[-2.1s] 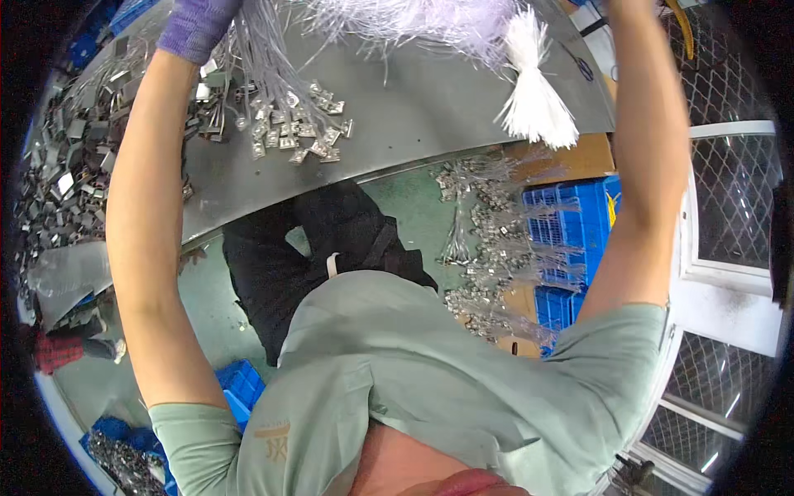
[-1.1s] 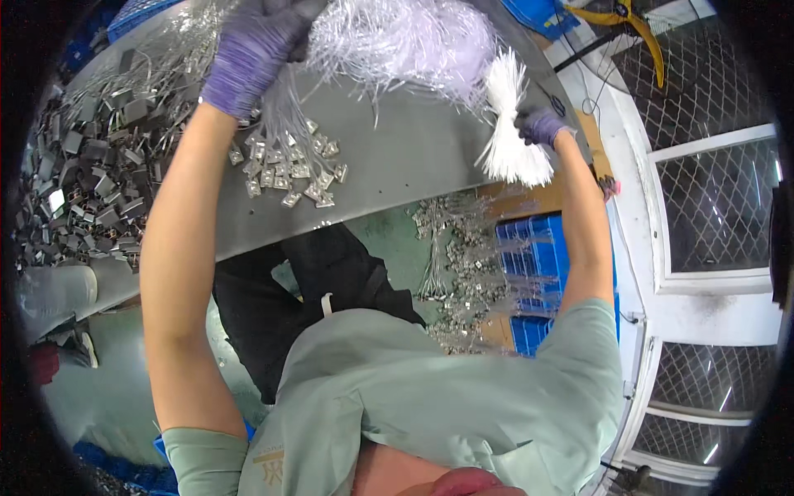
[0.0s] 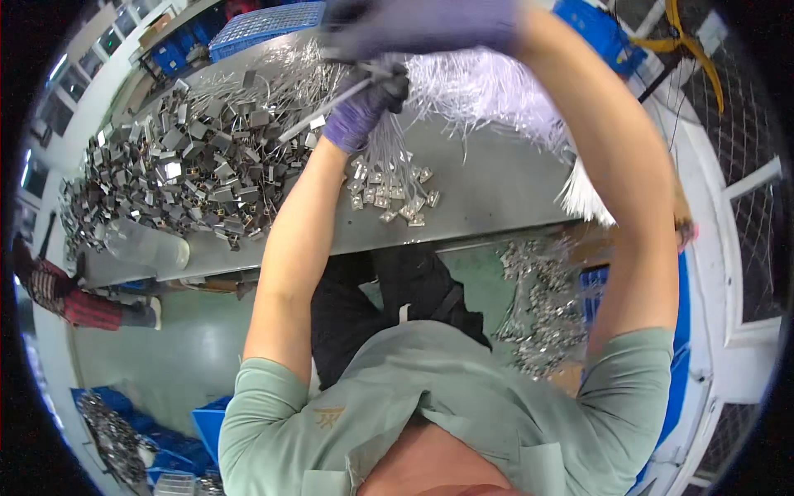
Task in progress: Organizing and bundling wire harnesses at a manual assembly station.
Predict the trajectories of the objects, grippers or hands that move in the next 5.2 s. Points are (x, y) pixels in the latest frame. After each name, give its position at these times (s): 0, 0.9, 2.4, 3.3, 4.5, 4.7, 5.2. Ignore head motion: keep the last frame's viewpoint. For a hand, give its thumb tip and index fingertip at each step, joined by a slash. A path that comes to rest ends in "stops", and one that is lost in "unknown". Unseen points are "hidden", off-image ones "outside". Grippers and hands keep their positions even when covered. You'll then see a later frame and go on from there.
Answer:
bundle of sleeved wires with metal connectors: (387, 139) (379, 98) (381, 85) (370, 95) (369, 112) stops
white twist tie: (329, 108) (373, 84) (348, 64) (360, 116) hidden hidden (328, 102)
left hand: (413, 86)/(404, 85) (368, 71)/(351, 77) (353, 64)/(341, 56) (299, 70)/(335, 79) (345, 92)/(330, 78) (361, 94)/(343, 78) (360, 100)/(356, 87)
right hand: (354, 35)/(384, 41) (384, 47)/(380, 56) (369, 67)/(367, 51) (381, 118)/(367, 114) (344, 111)/(329, 119) (345, 109)/(321, 109) (375, 91)/(362, 84)

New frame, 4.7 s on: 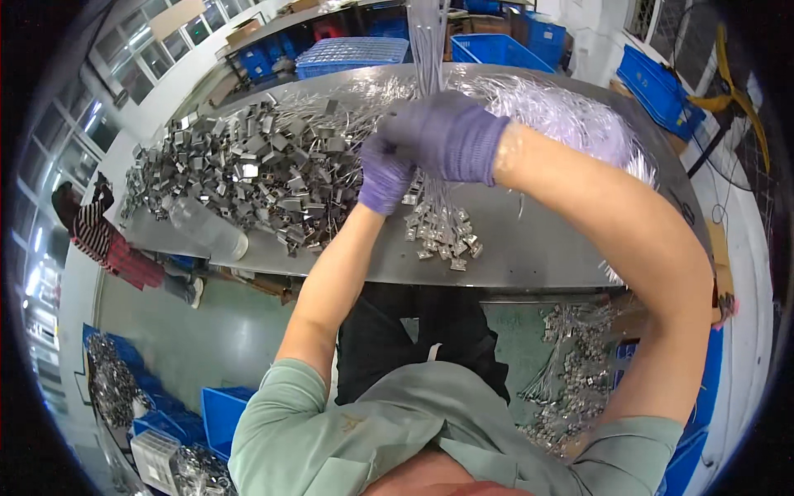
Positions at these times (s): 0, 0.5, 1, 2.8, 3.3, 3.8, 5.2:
bundle of sleeved wires with metal connectors: (432, 155) (434, 154) (434, 141) hidden (563, 359) (547, 324) hidden
white twist tie: hidden (397, 143) (415, 140) hidden hidden hidden hidden
left hand: (427, 140)/(413, 123) (424, 146)/(423, 133) (429, 126)/(405, 104) (373, 256)/(376, 253) (338, 299)/(340, 298) (339, 307)/(339, 307) (336, 353)/(336, 352)
right hand: (409, 153)/(390, 148) (438, 140)/(428, 131) (442, 122)/(434, 113) unknown

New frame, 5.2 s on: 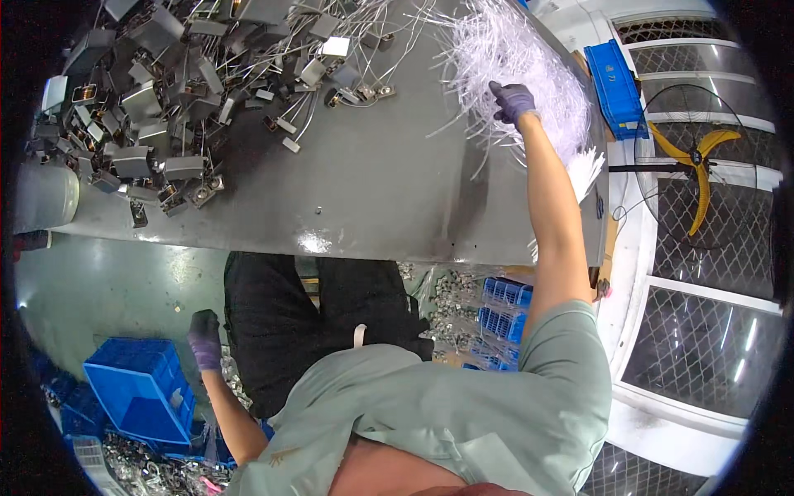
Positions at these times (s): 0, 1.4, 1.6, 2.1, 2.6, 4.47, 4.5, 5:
thin wire with metal connector: hidden hidden hidden hidden hidden (311, 291) (312, 291) (317, 307)
clear plastic sleeve: hidden hidden hidden (442, 182) hidden (427, 103) (427, 104) (388, 124)
left hand: (213, 316)/(213, 314) (207, 325)/(208, 325) (212, 324)/(212, 324) (200, 316)/(200, 316) (229, 286)/(224, 278) (219, 380)/(220, 370) (219, 380)/(220, 370) (239, 365)/(242, 352)
right hand: (491, 80)/(497, 93) (488, 129)/(496, 142) (459, 132)/(468, 136) (428, 240)/(421, 236) (506, 218)/(497, 203) (403, 114)/(395, 107) (403, 115)/(395, 107) (343, 184)/(344, 167)

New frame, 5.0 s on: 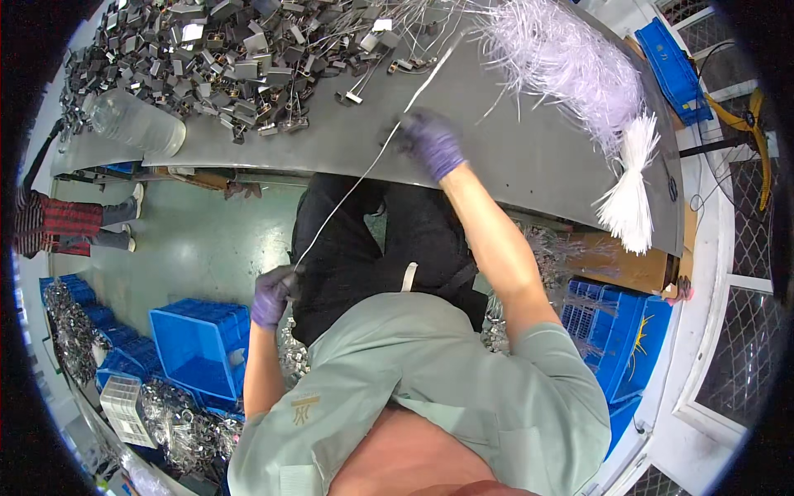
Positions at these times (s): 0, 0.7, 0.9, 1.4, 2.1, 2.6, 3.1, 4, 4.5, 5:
thin wire with metal connector: (360, 181) (413, 105) (471, 82) stops
thin wire with metal connector: hidden hidden hidden (368, 76) (324, 144) (321, 183) (322, 182) (344, 183) (353, 174) (374, 140)
clear plastic sleeve: (432, 77) (433, 81) (444, 94) (444, 94) (444, 94) hidden hidden hidden hidden hidden
clear plastic sleeve: (494, 104) (494, 104) (504, 89) (502, 101) (363, 112) (411, 64) (445, 60) (414, 110) (416, 108) (420, 82)
left hand: (293, 276)/(302, 272) (369, 160)/(360, 137) (357, 155)/(345, 128) (345, 99)/(349, 87) (311, 188)/(312, 181) (260, 304)/(267, 318) (251, 300)/(260, 316) (307, 225)/(307, 237) (313, 203)/(303, 218) (325, 181)/(328, 175)
right hand: (397, 116)/(401, 110) (391, 142)/(396, 144) (474, 109)/(482, 108) (490, 139)/(489, 138) (339, 146)/(336, 139) (391, 81)/(391, 75) (421, 65)/(415, 62) (349, 168)/(343, 173) (355, 157)/(353, 166) (364, 142)/(373, 139)

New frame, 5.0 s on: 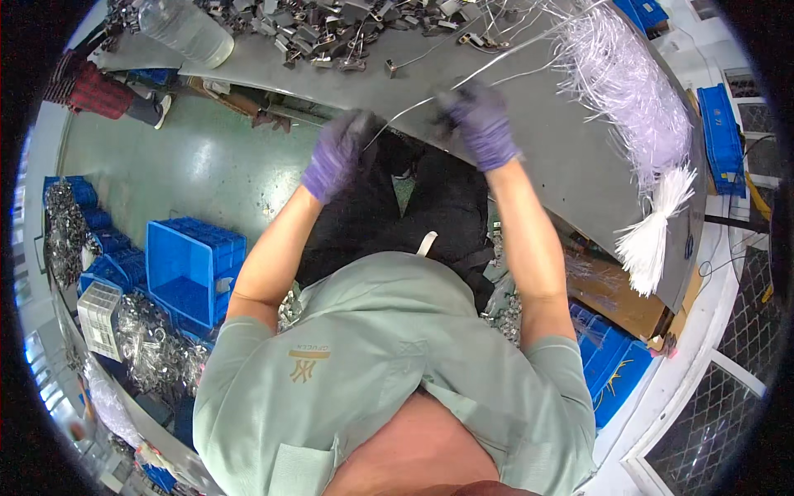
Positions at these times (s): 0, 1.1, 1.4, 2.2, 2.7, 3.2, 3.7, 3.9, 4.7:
thin wire with metal connector: (440, 97) (502, 77) stops
thin wire with metal connector: hidden (437, 39) (411, 66) (413, 95) (418, 93) (412, 88) (497, 40) (522, 42) (557, 58)
clear plastic sleeve: (496, 58) (509, 80) (509, 80) hidden hidden hidden hidden hidden hidden
clear plastic sleeve: hidden hidden (543, 127) hidden hidden (516, 29) (510, 46) (514, 58) hidden
left hand: (375, 124)/(376, 120) (378, 89)/(378, 83) (329, 145)/(327, 147) (274, 225)/(268, 238) (271, 221)/(268, 231) (323, 184)/(321, 197) (391, 124)/(385, 104) (427, 90)/(419, 77) (447, 62)/(449, 52)
right hand: (423, 99)/(432, 99) (576, 127)/(580, 132) (509, 151)/(502, 153) (521, 42)/(515, 40) (534, 46)/(523, 45) (462, 71)/(459, 75) (414, 107)/(419, 110) (432, 93)/(436, 102) (493, 83)/(488, 81)

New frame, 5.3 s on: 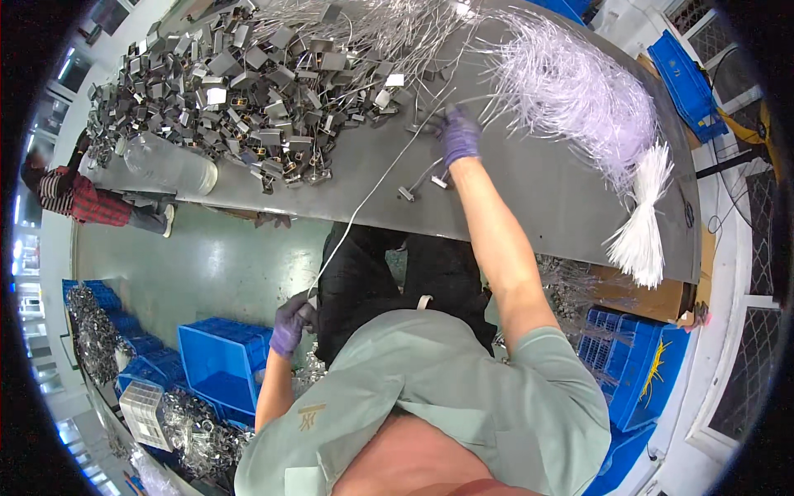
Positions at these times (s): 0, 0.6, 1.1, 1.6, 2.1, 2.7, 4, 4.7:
thin wire with metal connector: (363, 202) (369, 190) (373, 196) (370, 200) (428, 133) (428, 146) stops
thin wire with metal connector: hidden hidden hidden hidden hidden hidden (341, 183) (397, 221)
clear plastic sleeve: (471, 100) (475, 101) (478, 102) (422, 96) (444, 110) (441, 133) stops
clear plastic sleeve: hidden hidden hidden hidden hidden hidden (508, 178) (496, 140)
left hand: (308, 305)/(315, 294) (294, 306)/(289, 281) (302, 308)/(301, 282) (342, 262)/(341, 241) (394, 191)/(382, 165) (358, 207)/(351, 190) (316, 247)/(322, 255) (296, 310)/(301, 333)
right hand: (447, 104)/(444, 104) (472, 100)/(473, 98) (455, 114)/(453, 112) (372, 181)/(378, 174) (405, 180)/(409, 175) (516, 121)/(526, 127) (486, 233)/(477, 227) (479, 143)/(475, 140)

